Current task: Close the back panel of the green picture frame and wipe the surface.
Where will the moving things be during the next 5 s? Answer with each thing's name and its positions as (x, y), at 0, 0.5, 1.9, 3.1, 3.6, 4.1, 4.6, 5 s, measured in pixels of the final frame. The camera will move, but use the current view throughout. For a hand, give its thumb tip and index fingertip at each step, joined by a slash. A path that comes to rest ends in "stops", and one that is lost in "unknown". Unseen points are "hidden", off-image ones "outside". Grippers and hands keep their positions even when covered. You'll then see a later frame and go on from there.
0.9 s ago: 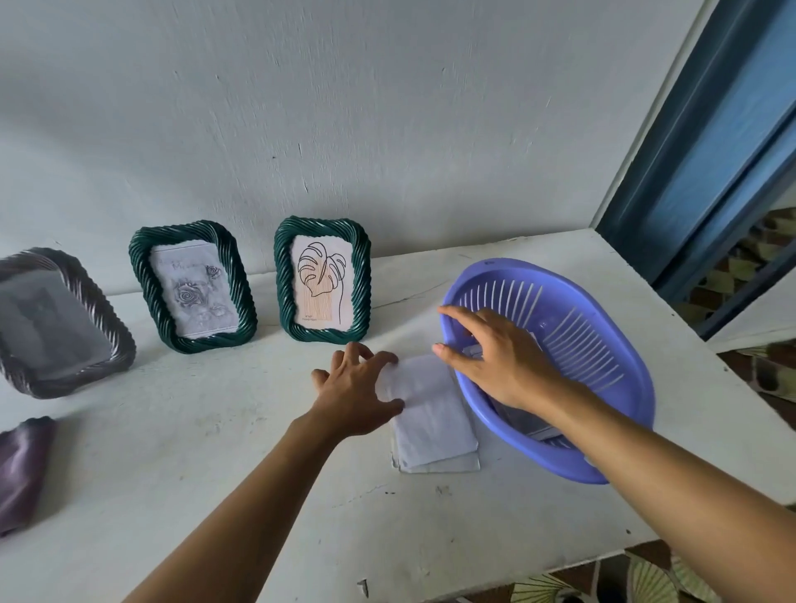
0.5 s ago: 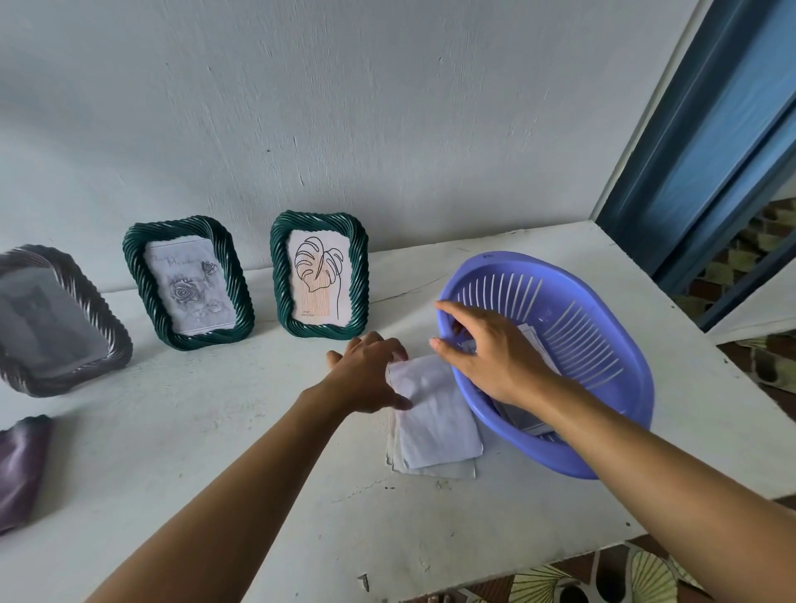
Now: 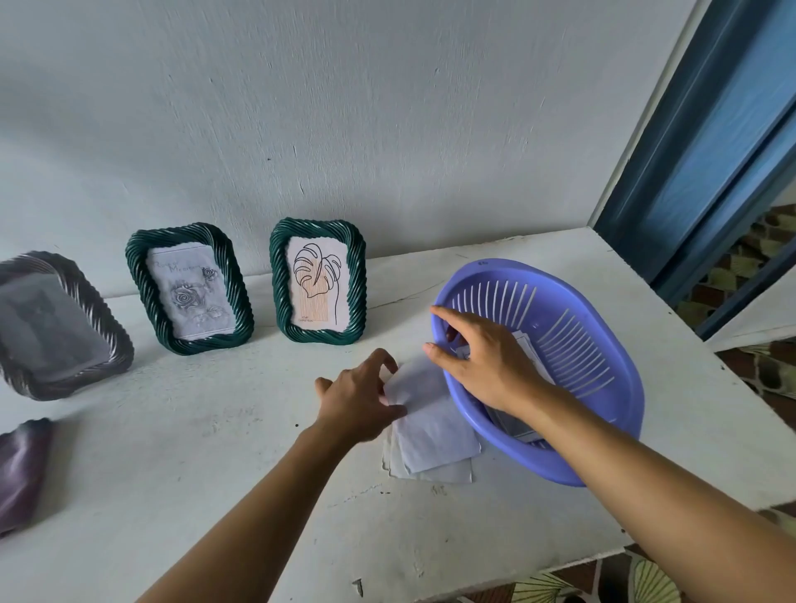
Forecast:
stack of paper art prints: (432, 420) (427, 425) (432, 439) (427, 428) (427, 426) (322, 379) (313, 350) (310, 341)
purple plastic basket: (541, 368) (549, 369) (556, 370) (558, 370) (558, 369) (535, 371) (510, 370) (510, 370)
left hand: (409, 399)/(391, 365) (404, 404)/(400, 357) (428, 432)/(390, 404) (422, 419)/(385, 400) (413, 415)/(394, 407) (328, 388)/(297, 364) (321, 359)/(278, 332) (310, 370)/(291, 331)
right hand: (426, 341)/(432, 305) (435, 337)/(441, 301) (439, 336)/(445, 297) (440, 336)/(443, 300) (441, 339)/(445, 305) (422, 348)/(421, 318) (339, 312)/(357, 337) (333, 323)/(337, 329)

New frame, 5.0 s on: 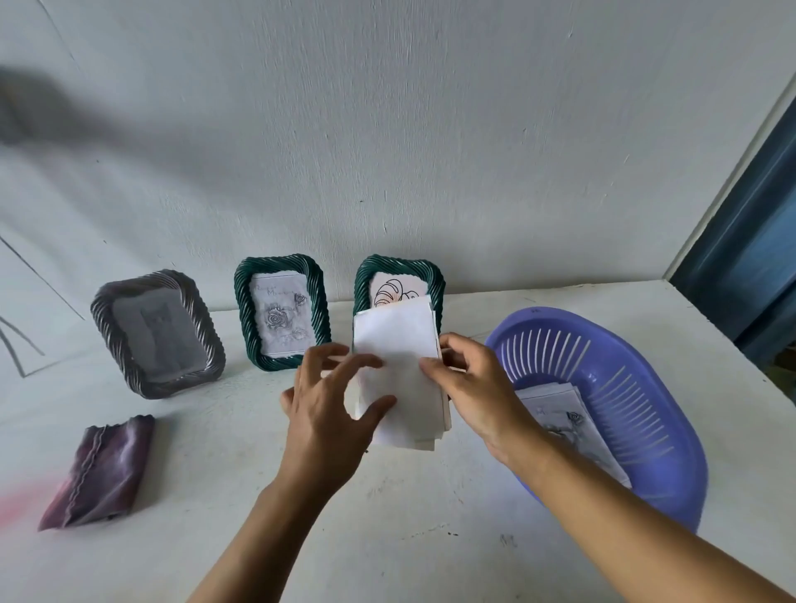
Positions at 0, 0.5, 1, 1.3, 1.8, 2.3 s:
stack of paper art prints: (399, 373) (405, 369) (438, 364) (499, 368) (578, 410) (560, 436)
left hand: (396, 401)/(383, 362) (399, 354)/(417, 348) (405, 359)/(419, 342) (465, 353)/(467, 330) (506, 391)/(491, 348) (505, 393)/(489, 351)
right hand: (423, 358)/(422, 364) (416, 344)/(403, 355) (458, 364)/(457, 340) (518, 352)/(527, 329) (598, 398)/(591, 367) (587, 422)/(576, 393)

